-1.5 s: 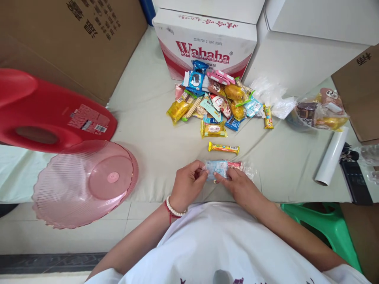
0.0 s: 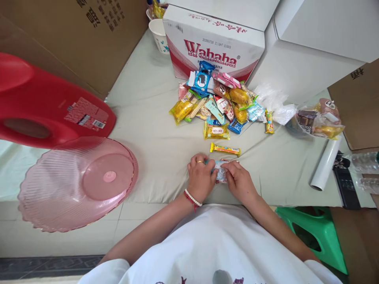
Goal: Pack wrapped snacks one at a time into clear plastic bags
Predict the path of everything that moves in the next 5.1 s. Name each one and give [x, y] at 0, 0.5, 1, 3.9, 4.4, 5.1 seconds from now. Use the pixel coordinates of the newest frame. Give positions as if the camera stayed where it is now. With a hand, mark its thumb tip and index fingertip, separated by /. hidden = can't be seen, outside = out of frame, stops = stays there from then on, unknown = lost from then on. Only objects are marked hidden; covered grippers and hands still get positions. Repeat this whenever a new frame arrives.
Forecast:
left hand: [215, 169]/[214, 166] [221, 167]/[223, 160] [226, 170]/[223, 168] unknown
right hand: [227, 171]/[218, 168] [231, 173]/[224, 164] [235, 175]/[225, 171] [334, 81]/[347, 74] [285, 123]/[286, 122] [277, 123]/[282, 122]

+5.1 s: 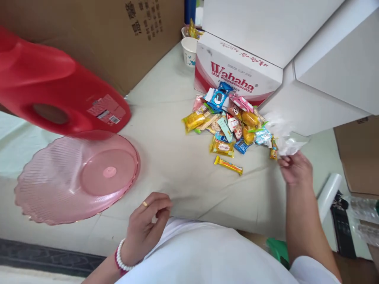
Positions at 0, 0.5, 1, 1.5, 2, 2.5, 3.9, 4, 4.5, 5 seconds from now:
pink translucent plastic bowl: [79, 177] [79, 177] [80, 173] [190, 155] [330, 160] [306, 147] stops
thin clear plastic bag: [290, 147] [232, 180] [189, 220] [200, 211] [211, 202] [235, 167] [238, 179] [237, 175] [233, 169] [228, 168]
left hand: [167, 205]/[175, 206] [229, 189]/[232, 183] [185, 225]/[190, 221] [196, 220]/[189, 225] [210, 197]/[208, 201] [232, 166]/[228, 167] [227, 164]/[226, 168] [224, 158]/[221, 164] [215, 160]/[213, 155] [227, 161]/[221, 166]
right hand: [284, 154]/[288, 154] [232, 182]/[230, 181] [138, 190]/[124, 192] [238, 200]/[230, 197] [318, 177]/[318, 174] [290, 177]/[294, 171] [255, 166]/[257, 170] [258, 169]/[260, 172] [265, 182]/[265, 189] [239, 187]/[245, 181]

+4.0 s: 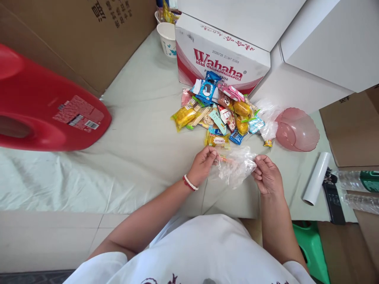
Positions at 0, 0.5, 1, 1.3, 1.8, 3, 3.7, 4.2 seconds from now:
thin clear plastic bag: [235, 166] [230, 161] [225, 161] [222, 162] [232, 166] [236, 172] [248, 190] [304, 238]
left hand: [220, 151]/[218, 158] [211, 154]/[208, 150] [223, 154]/[218, 160] [224, 158]/[219, 159] [226, 165]/[223, 159] [228, 169]/[223, 176] [233, 187]/[223, 194] [234, 180]/[225, 183]
right hand: [255, 157]/[257, 160] [262, 169]/[263, 176] [238, 178]/[243, 171] [237, 164]/[236, 167] [246, 162]/[246, 163] [264, 175]/[261, 177] [277, 196]/[274, 202] [302, 175]/[300, 177]

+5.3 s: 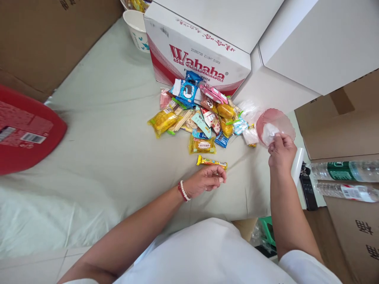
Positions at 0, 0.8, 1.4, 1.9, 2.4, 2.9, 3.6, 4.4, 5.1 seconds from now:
thin clear plastic bag: [270, 133] [220, 171] [236, 173] [231, 170] [232, 172] [225, 173] [244, 168] [226, 164] [213, 181]
left hand: [226, 180]/[223, 179] [228, 181]/[217, 179] [221, 168]/[214, 173] [222, 167]/[219, 170] [225, 176]/[218, 175] [227, 181]/[218, 177] [211, 160]/[208, 157] [212, 159]/[201, 158] [213, 156]/[205, 159]
right hand: [272, 134]/[272, 138] [227, 174]/[225, 173] [246, 171]/[246, 174] [244, 169]/[242, 174] [240, 180]/[240, 171] [231, 176]/[232, 170] [276, 182]/[278, 179] [244, 170]/[243, 165] [228, 188]/[226, 178]

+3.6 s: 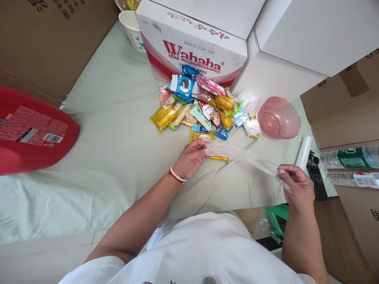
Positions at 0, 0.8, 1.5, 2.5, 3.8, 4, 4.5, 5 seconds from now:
thin clear plastic bag: [244, 157] [226, 155] [214, 172] [209, 164] [227, 182] [230, 185] [225, 184] [211, 188]
left hand: [209, 151]/[207, 148] [211, 150]/[201, 150] [212, 147]/[205, 151] [201, 140]/[198, 148] [225, 177]/[216, 166] [227, 175]/[219, 180] [205, 168]/[211, 171] [179, 178]/[170, 170]
right hand: [279, 171]/[281, 168] [245, 160]/[244, 156] [228, 178]/[226, 169] [218, 169]/[212, 169] [234, 182]/[231, 181] [243, 183]/[241, 182] [236, 178]/[237, 165] [230, 162]/[232, 166]

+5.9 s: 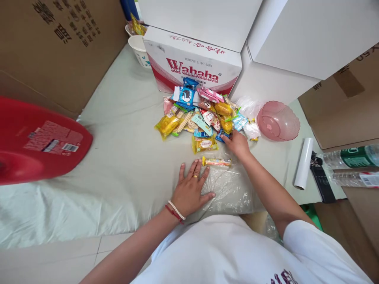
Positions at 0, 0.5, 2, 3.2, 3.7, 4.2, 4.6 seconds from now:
dark blue snack packet: [223, 136] [250, 165] [223, 181] [220, 184] [220, 182] [218, 185] [250, 182]
blue cookie packet with white circle: [186, 97] [186, 97] [187, 93] [224, 182] [225, 181] [221, 182] [253, 181]
left hand: [213, 193]/[209, 168] [214, 200]/[210, 171] [203, 202]/[199, 169] [197, 195]/[196, 172] [201, 198]/[203, 174] [204, 204]/[201, 173] [207, 204]/[199, 176]
right hand: [222, 136]/[228, 135] [254, 166]/[248, 155] [189, 97]/[184, 95] [221, 194]/[221, 172] [225, 189]/[226, 173] [225, 190]/[220, 176] [250, 187]/[247, 176]

